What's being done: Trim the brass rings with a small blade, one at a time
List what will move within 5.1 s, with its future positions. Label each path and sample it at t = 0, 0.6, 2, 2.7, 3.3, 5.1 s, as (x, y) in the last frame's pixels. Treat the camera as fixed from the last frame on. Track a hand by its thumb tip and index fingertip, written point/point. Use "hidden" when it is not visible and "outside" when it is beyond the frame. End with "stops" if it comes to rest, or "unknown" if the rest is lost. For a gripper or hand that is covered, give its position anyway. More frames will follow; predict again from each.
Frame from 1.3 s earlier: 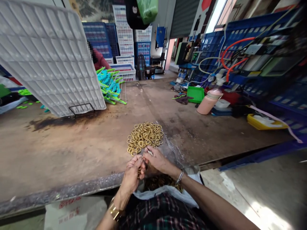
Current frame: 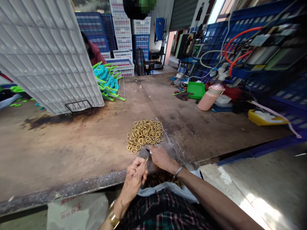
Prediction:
small trimming blade: (149, 151) (139, 147) (148, 151) (145, 158) (144, 141) hidden
handful of brass rings: hidden (131, 169) (139, 170) (137, 169) (136, 169) hidden
brass ring: hidden (134, 152) (141, 157) (141, 159) hidden hidden
left hand: (145, 160)/(145, 167) (134, 158)/(134, 160) (142, 157)/(144, 161) (141, 157)/(141, 163) (138, 156)/(138, 162) unknown
right hand: (153, 154)/(150, 152) (141, 149)/(140, 145) (142, 153)/(144, 159) (147, 159)/(145, 159) (145, 144)/(145, 139) unknown

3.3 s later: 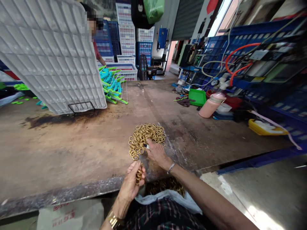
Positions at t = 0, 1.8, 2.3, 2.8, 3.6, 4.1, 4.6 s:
small trimming blade: (146, 146) hidden hidden (168, 161) (160, 174) (158, 173) (160, 164)
handful of brass rings: (139, 174) hidden hidden hidden hidden hidden (162, 206)
brass ring: hidden hidden hidden hidden (156, 172) (158, 174) (169, 188)

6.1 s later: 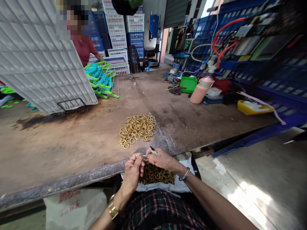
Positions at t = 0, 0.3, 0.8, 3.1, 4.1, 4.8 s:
small trimming blade: (153, 151) (151, 153) (148, 157) (146, 139) (147, 143) (142, 151)
brass ring: hidden hidden hidden (138, 145) (139, 149) (137, 151)
left hand: (142, 155)/(142, 157) (144, 157)/(144, 164) (142, 157)/(144, 163) (139, 145)/(139, 151) (138, 149)/(140, 152) (138, 149)/(139, 155)
right hand: (148, 155)/(150, 160) (146, 155)/(148, 159) (148, 157)/(145, 158) (138, 141)/(139, 143) (142, 145)/(140, 147) (145, 153)/(142, 152)

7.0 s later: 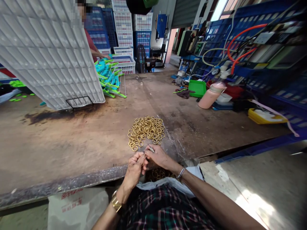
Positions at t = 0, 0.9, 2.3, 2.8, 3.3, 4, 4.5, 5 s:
small trimming blade: (152, 149) (148, 154) (150, 147) (150, 149) (151, 147) (151, 148) (145, 156) (143, 150)
left hand: (146, 154)/(148, 158) (146, 157)/(146, 163) (137, 154)/(137, 154) (141, 153)/(141, 158) (145, 154)/(146, 157) (143, 155)/(143, 158) (141, 155)/(141, 160) (140, 159)/(140, 163)
right hand: (147, 151)/(148, 155) (151, 155)/(148, 155) (145, 147)/(143, 150) (144, 150)/(145, 154) (145, 149)/(148, 154) (146, 149)/(145, 153) (147, 157)/(145, 157) (148, 153)/(144, 151)

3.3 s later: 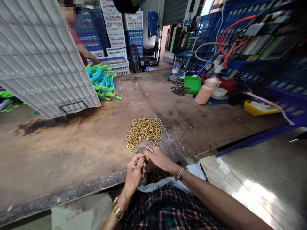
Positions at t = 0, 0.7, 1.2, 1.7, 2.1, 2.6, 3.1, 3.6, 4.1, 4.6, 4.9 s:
small trimming blade: (150, 149) (150, 150) (145, 158) (143, 152) (135, 149) (147, 146) (148, 149) (147, 149) (145, 157) (141, 151) (138, 143)
handful of brass rings: hidden (139, 171) (135, 171) (131, 171) (128, 171) hidden hidden hidden hidden hidden (132, 171)
left hand: (144, 157)/(146, 159) (142, 158)/(143, 161) (140, 158)/(141, 163) (140, 162)/(140, 167) (128, 159)/(130, 160) (136, 157)/(136, 153) (141, 157)/(142, 159) (141, 157)/(143, 161) (140, 157)/(141, 163) (140, 162)/(141, 166) (133, 158)/(134, 165)
right hand: (144, 151)/(148, 157) (145, 151)/(144, 156) (146, 159)/(145, 159) (148, 154)/(144, 153) (137, 151)/(136, 147) (142, 153)/(142, 152) (142, 151)/(146, 159) (142, 151)/(144, 159) (145, 158)/(144, 160) (145, 153)/(142, 152) (139, 145)/(139, 141)

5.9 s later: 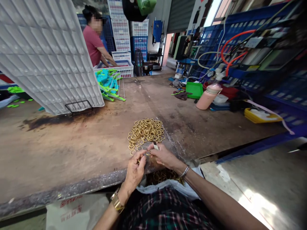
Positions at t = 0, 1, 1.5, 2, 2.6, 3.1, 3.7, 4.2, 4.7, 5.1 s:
small trimming blade: (155, 146) (148, 156) (147, 156) (149, 147) (140, 147) (146, 147) (152, 147) (155, 148) (153, 150) (152, 153)
handful of brass rings: hidden hidden hidden hidden (138, 172) (134, 169) (136, 164) (138, 161) (143, 168) (143, 169)
brass ring: (148, 154) (145, 155) (144, 156) (150, 157) (141, 156) hidden hidden hidden hidden hidden
brass ring: (139, 148) (139, 148) (139, 148) (139, 148) (141, 150) (143, 151) (148, 156) (146, 154) stops
left hand: (146, 158)/(148, 152) (145, 154)/(145, 159) (145, 153)/(145, 160) (148, 160)/(147, 167) (141, 159)/(142, 161) (136, 159)/(136, 161) (143, 156)/(142, 153) (145, 157)/(146, 157) (147, 156)/(148, 159) (146, 156)/(147, 161)
right hand: (149, 151)/(148, 150) (150, 157)/(148, 158) (150, 157)/(148, 156) (152, 151)/(148, 150) (140, 149)/(141, 146) (145, 149)/(143, 148) (147, 154)/(146, 153) (148, 149)/(149, 154) (148, 150)/(151, 157) (146, 153)/(146, 158)

